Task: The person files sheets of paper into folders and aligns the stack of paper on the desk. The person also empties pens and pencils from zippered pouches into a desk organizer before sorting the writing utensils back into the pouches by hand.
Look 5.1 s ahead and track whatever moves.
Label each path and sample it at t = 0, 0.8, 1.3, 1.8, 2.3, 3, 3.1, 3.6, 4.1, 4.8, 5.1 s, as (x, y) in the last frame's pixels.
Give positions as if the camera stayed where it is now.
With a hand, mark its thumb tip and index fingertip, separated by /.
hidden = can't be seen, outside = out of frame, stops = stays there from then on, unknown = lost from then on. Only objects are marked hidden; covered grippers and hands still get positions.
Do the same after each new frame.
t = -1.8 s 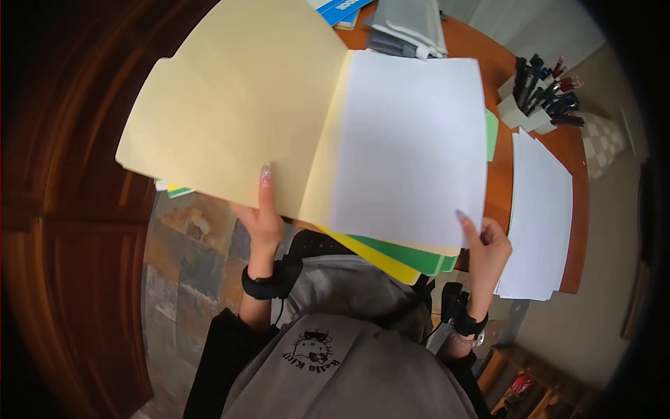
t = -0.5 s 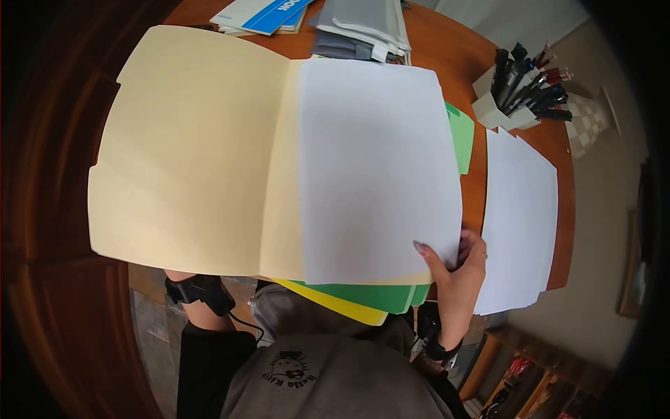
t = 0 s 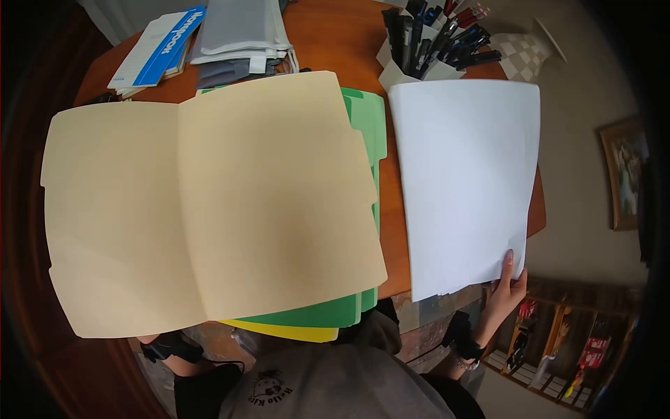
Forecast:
manila folder: hidden (241, 211) (183, 182) stops
yellow folder: hidden (71, 255) (103, 270) (272, 223) (290, 206) (186, 235) (187, 237) (198, 216) (196, 215) (194, 223) (197, 218)
white paper sheet: hidden hidden hidden hidden (366, 300) (295, 209) (308, 209) (451, 187) (480, 198) (482, 203) hidden
white paper sheet: hidden hidden hidden hidden hidden hidden hidden (308, 207) (308, 207) (313, 202) (418, 168)
right hand: (512, 254)/(506, 256) (369, 270)/(369, 225) (355, 273)/(354, 235) (429, 255)/(425, 216) (408, 252)/(405, 221) (378, 260)/(402, 233) (410, 250)/(416, 242) (513, 243)/(510, 248) (502, 248)/(519, 236) (420, 262)/(445, 222) (487, 250)/(513, 225)

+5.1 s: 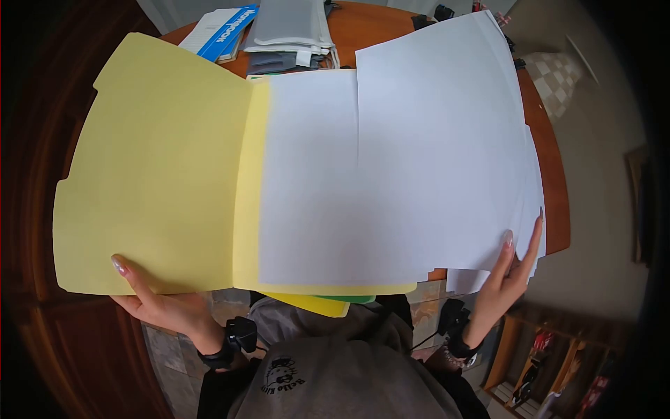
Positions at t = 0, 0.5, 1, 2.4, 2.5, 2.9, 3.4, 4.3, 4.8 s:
yellow folder: (237, 180) (236, 179) (230, 186) (232, 185) (232, 181) (308, 181) (295, 180) (295, 180) hidden
green folder: (146, 184) (146, 184) (146, 184) (146, 184) (146, 184) (146, 184) (139, 191) (315, 181) (229, 179)
white paper sheet: (445, 157) (500, 199) (491, 193) (491, 193) hidden hidden hidden hidden hidden
white paper sheet: (314, 180) (314, 180) (331, 179) (402, 194) (451, 183) (500, 188) (506, 188) stops
left hand: (122, 269)/(110, 253) (117, 267)/(106, 252) (119, 268)/(112, 252) (117, 274)/(107, 256) (127, 282)/(113, 263) (333, 293)/(343, 238) (162, 257)/(152, 220) (339, 307)/(348, 243) (115, 282)/(114, 240)
right hand: (508, 243)/(534, 221) (550, 255)/(553, 257) (397, 247)/(420, 229) (460, 240)/(494, 216) (504, 232)/(524, 225) (530, 240)/(551, 235) (467, 223)/(483, 198) (460, 221)/(481, 196) (459, 234)/(482, 205)

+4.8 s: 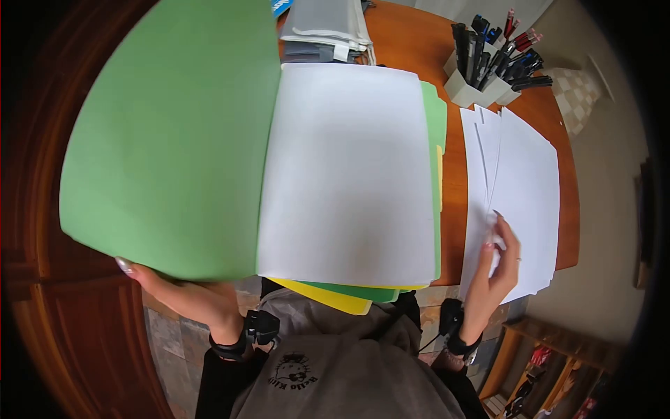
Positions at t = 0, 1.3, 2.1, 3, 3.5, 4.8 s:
green folder: (256, 168) (252, 168) (252, 170) (254, 171) (256, 171) (354, 186)
white paper sheet: (351, 173) (513, 203) (521, 173) hidden hidden hidden
white paper sheet: hidden (358, 179) (416, 198) (526, 202) hidden hidden
white paper sheet: hidden hidden (326, 200) (326, 200) (444, 188) (512, 198)
left hand: (129, 267)/(129, 222) (122, 249)/(125, 231) (122, 249)/(122, 230) (121, 249)/(124, 230) (123, 250)/(125, 233) (306, 282)/(321, 228)
right hand: (478, 241)/(503, 216) (538, 256)/(554, 251) (510, 257)/(516, 241) (471, 255)/(508, 225) (500, 232)/(527, 215) (468, 259)/(493, 222)

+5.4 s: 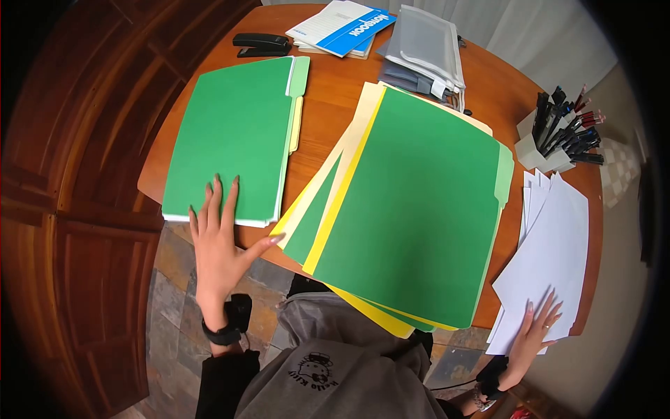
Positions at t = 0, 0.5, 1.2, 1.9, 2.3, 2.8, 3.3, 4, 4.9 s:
green folder: (232, 141) (336, 174) (462, 234) (459, 222) (433, 196) (337, 179) (349, 180) hidden (341, 180)
white paper sheet: hidden hidden hidden (460, 300) (460, 300) (423, 214) (468, 221) (554, 274) (566, 260)
white paper sheet: hidden hidden hidden hidden hidden hidden hidden (437, 225) (470, 230)
left hand: (262, 233)/(238, 183) (304, 289)/(281, 239) (426, 344)/(449, 265) (420, 298)/(434, 282) (378, 244)/(376, 244) (181, 222)/(184, 195) (238, 205)/(235, 195) unknown
right hand: (533, 308)/(552, 293) (533, 300)/(524, 276) (504, 290)/(518, 260) (501, 286)/(520, 259) (496, 287)/(518, 257) (466, 286)/(493, 261) (527, 291)/(529, 282) (573, 324)/(580, 324) (531, 304)/(533, 293)

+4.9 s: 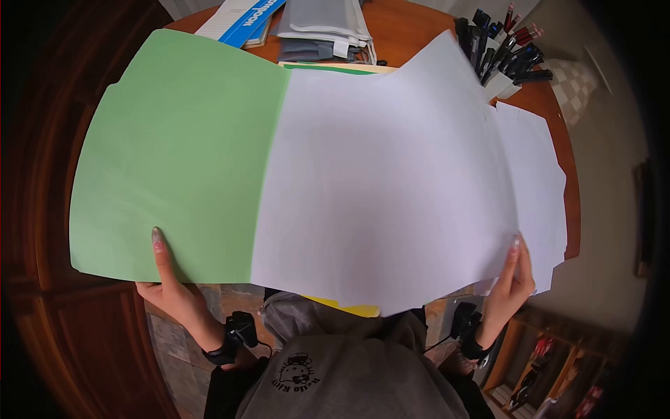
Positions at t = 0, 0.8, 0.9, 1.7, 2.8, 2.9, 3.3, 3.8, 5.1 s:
green folder: (258, 176) (259, 175) (261, 174) (258, 172) (248, 172) (328, 170) (348, 175) (453, 117) (453, 117)
yellow folder: (160, 169) (160, 169) (160, 169) (160, 169) (160, 169) (160, 169) (160, 169) (157, 175) (330, 150)
white paper sheet: (419, 183) (525, 203) (528, 202) hidden hidden hidden hidden hidden hidden
white paper sheet: hidden (395, 191) (395, 191) (503, 205) hidden hidden hidden hidden hidden
white paper sheet: hidden hidden hidden (352, 188) (511, 199) (510, 199) (520, 190) stops
left hand: (154, 239)/(151, 228) (152, 242)/(147, 230) (152, 241)/(148, 229) (150, 240)/(148, 228) (211, 269)/(188, 243) (299, 269)/(310, 223) (351, 293)/(340, 229) (182, 249)/(172, 217) (266, 263)/(260, 216)
right hand: (508, 245)/(507, 232) (556, 256)/(566, 248) (526, 255)/(544, 236) (545, 252)/(556, 256) (554, 256)/(559, 253) (552, 248)/(565, 239) (481, 257)/(496, 217) (498, 237)/(522, 204) (424, 265)/(453, 211)

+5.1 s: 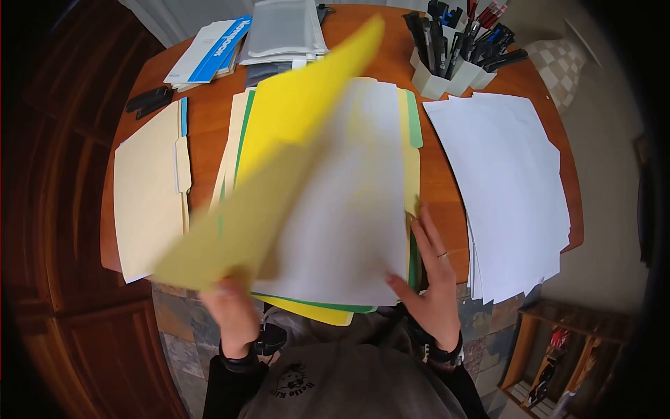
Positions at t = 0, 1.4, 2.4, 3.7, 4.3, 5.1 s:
yellow folder: (283, 173) (232, 194) (233, 197) hidden (229, 196) (229, 198)
white paper sheet: hidden (320, 194) (422, 197) (510, 188) hidden hidden
white paper sheet: hidden hidden (305, 214) (358, 192) (499, 194) (520, 160)
white paper sheet: hidden hidden hidden hidden (345, 199) (440, 212)
left hand: (225, 280)/(226, 238) (114, 293)/(114, 275) (112, 289)/(113, 272) unknown
right hand: (388, 275)/(415, 218) (448, 265)/(481, 231) (521, 244)/(520, 245) (448, 249)/(463, 227) (549, 244)/(563, 240) (525, 252)/(541, 239)

